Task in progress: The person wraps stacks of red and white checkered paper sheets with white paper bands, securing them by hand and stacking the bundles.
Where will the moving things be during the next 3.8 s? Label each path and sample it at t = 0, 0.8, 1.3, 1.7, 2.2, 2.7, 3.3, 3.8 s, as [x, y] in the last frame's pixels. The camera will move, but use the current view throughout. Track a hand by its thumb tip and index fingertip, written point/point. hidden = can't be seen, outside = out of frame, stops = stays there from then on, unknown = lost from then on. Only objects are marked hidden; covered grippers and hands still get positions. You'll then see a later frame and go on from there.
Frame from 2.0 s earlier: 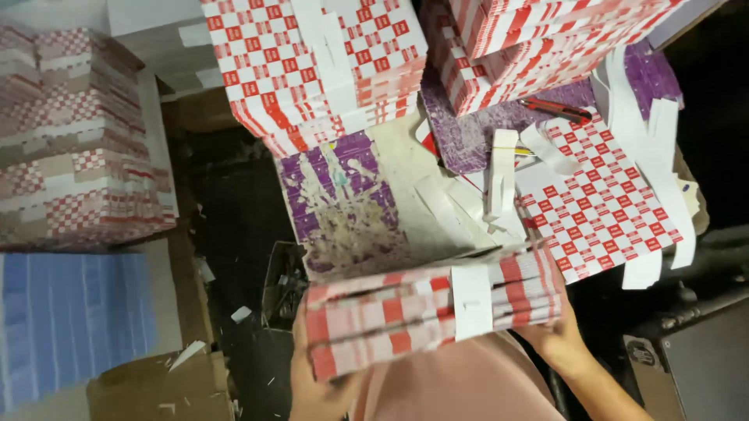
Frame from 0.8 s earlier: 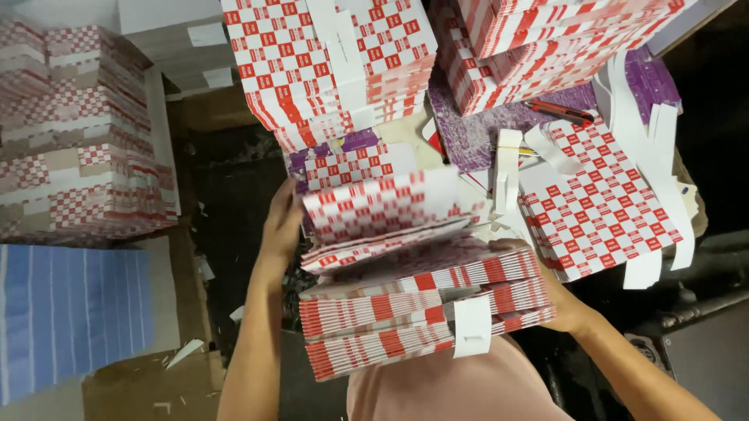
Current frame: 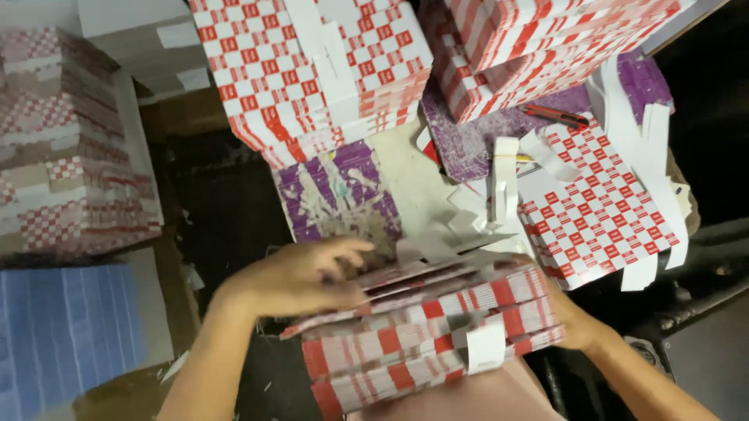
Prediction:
stack of red and white checkered sheets: [427, 333] [409, 318] [388, 296] [398, 302] [398, 295] [411, 318] [423, 301] [397, 306]
white paper band with a mark: [485, 346] [468, 357] [396, 297] [412, 369] [158, 395] [278, 341] hidden hidden
long white paper band: [632, 146] [632, 146] [632, 146] [632, 146] [632, 146] [632, 146] [632, 146] [650, 165]
left hand: [365, 300]/[368, 247] [428, 377]/[407, 328] [439, 320]/[445, 312] [393, 396]/[409, 380] outside [223, 321]/[175, 325] [398, 344]/[399, 262] [363, 301]/[366, 276]
right hand: [511, 333]/[503, 264] [434, 360]/[386, 257] [411, 324]/[368, 228] [411, 329]/[388, 250] [409, 343]/[380, 245] [410, 357]/[387, 266] [602, 170]/[620, 136] [665, 200]/[683, 187]

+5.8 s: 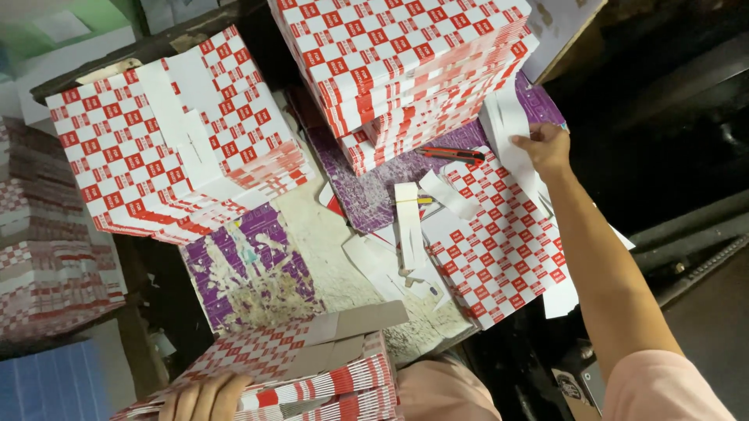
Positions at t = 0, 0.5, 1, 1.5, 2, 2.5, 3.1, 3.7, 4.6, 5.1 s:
stack of red and white checkered sheets: hidden [273, 400] outside outside outside outside [340, 418] [330, 386] outside outside
long white paper band: [521, 152] [599, 77] [419, 212] [297, 304] [239, 344] [164, 316] stops
right hand: [512, 138]/[521, 132] [624, 74]/[639, 71] unknown

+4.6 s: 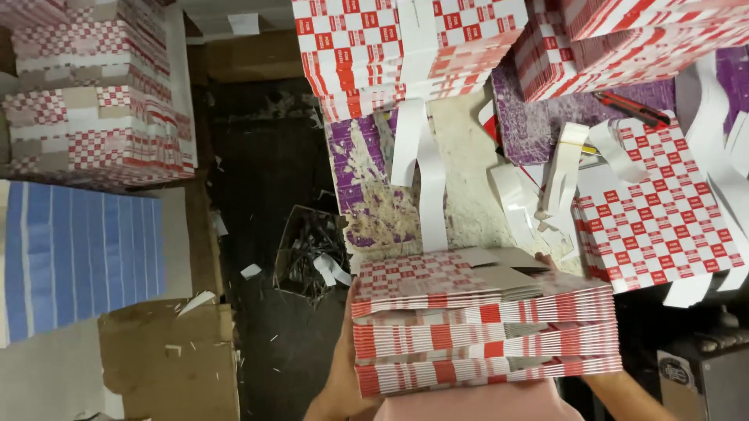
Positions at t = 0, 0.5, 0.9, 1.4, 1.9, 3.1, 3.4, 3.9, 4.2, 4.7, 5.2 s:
stack of red and white checkered sheets: [483, 327] [468, 327] [438, 245] [433, 227] [442, 271] [429, 236] [430, 231] [431, 232] [432, 221] stops
long white paper band: [431, 187] [431, 187] [431, 187] [431, 187] [431, 187] [431, 187] [431, 187] [431, 187] [431, 187] [439, 316] [446, 303]
left hand: [411, 366]/[355, 281] [380, 356]/[341, 277] [361, 224]/[353, 214] [364, 202]/[358, 206] [365, 301]/[333, 239] [360, 207]/[350, 204] [362, 205]/[334, 199] [380, 214]/[327, 172] [434, 277]/[431, 196] stops
right hand: [540, 304]/[535, 284] [535, 315]/[554, 257] [517, 267]/[513, 239] [506, 243]/[502, 235] [515, 280]/[515, 235] [508, 250]/[498, 236] [502, 244]/[493, 235] [502, 238]/[495, 230] [504, 237]/[506, 224] [457, 325]/[430, 297] [455, 317]/[441, 302]

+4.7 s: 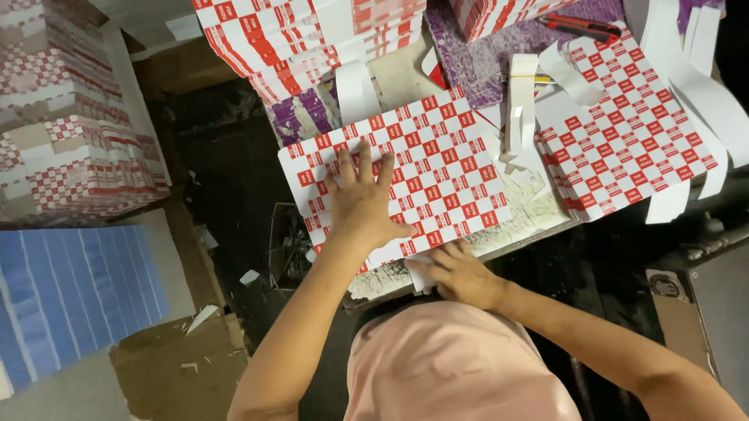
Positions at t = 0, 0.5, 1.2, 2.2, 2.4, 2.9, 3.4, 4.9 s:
long white paper band: [419, 272] [422, 258] [421, 229] [402, 192] [402, 192] [401, 194] [402, 193] [398, 167]
left hand: [408, 236]/[387, 154] [408, 233]/[387, 153] [401, 231]/[390, 155] [421, 208]/[376, 158] [421, 213]/[372, 159] [418, 215]/[371, 160] [418, 216]/[372, 162] [421, 211]/[373, 153]
right hand: [447, 278]/[413, 258] [443, 271]/[425, 259] [431, 208]/[431, 197] [388, 108]/[377, 86] [373, 112]/[362, 104] [372, 99]/[369, 94] [373, 87]/[374, 85] [415, 168]/[404, 163]

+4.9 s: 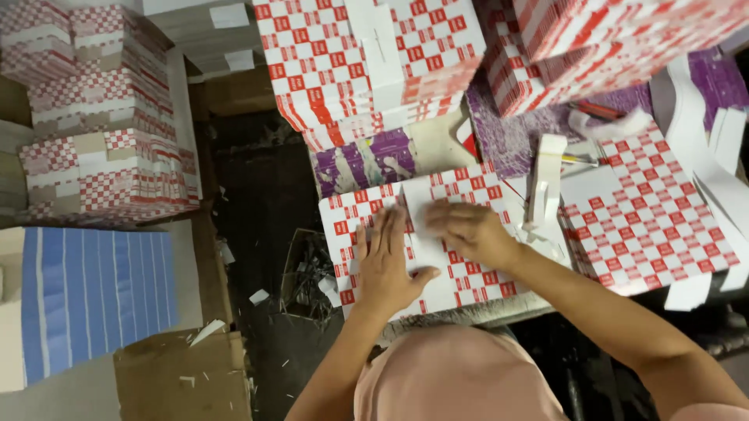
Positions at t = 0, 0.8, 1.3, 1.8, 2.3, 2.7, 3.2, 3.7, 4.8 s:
stack of red and white checkered sheets: [421, 243] [411, 244] [408, 241] [409, 231] [413, 235] [413, 237] stops
long white paper band: [427, 240] [424, 255] [414, 234] [417, 221] [416, 226] [416, 225] [415, 224] [416, 224] [422, 241]
left hand: [440, 272]/[401, 213] [418, 248]/[421, 243] [414, 250]/[415, 243] [431, 273]/[419, 236] [432, 278]/[417, 236] [432, 278]/[417, 237] [432, 278]/[418, 238] [432, 279]/[419, 239] [437, 282]/[411, 233]
right hand: [439, 232]/[429, 226] [387, 198]/[400, 166] [416, 278]/[450, 215] [462, 251]/[466, 215] [525, 195]/[528, 178] [527, 186]/[528, 172] [526, 186]/[531, 171] [528, 183]/[532, 173] [429, 252]/[425, 222]

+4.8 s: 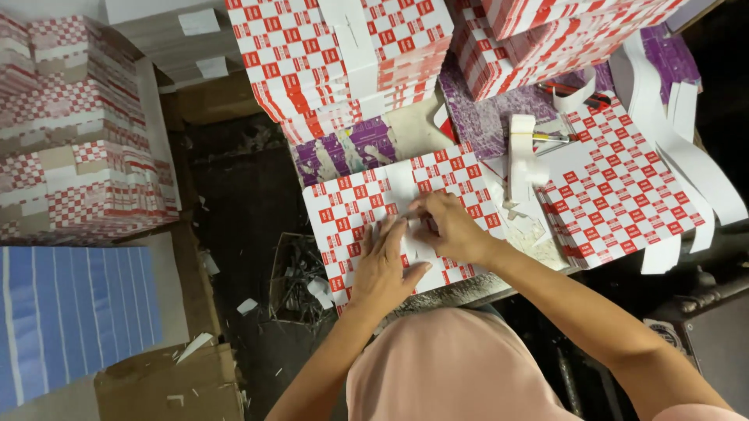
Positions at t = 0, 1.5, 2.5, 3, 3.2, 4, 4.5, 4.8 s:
stack of red and white checkered sheets: [407, 228] [454, 284] [449, 289] [448, 282] [445, 285] [430, 285] [417, 288] [424, 293]
long white paper band: [412, 228] [471, 276] [462, 288] [461, 280] [460, 281] [447, 282] [433, 284] [440, 289]
left hand: [429, 267]/[401, 221] [371, 324]/[332, 285] [373, 324]/[342, 274] [355, 336]/[322, 283] [356, 322]/[316, 278] [334, 336]/[310, 277] [311, 394]/[304, 349] [317, 328]/[324, 310]
right hand: [419, 239]/[414, 210] [534, 284]/[533, 253] [500, 277]/[492, 235] [500, 281]/[493, 243] [498, 276]/[491, 238] [490, 273]/[492, 228] [486, 249]/[485, 215] [496, 287]/[493, 252]

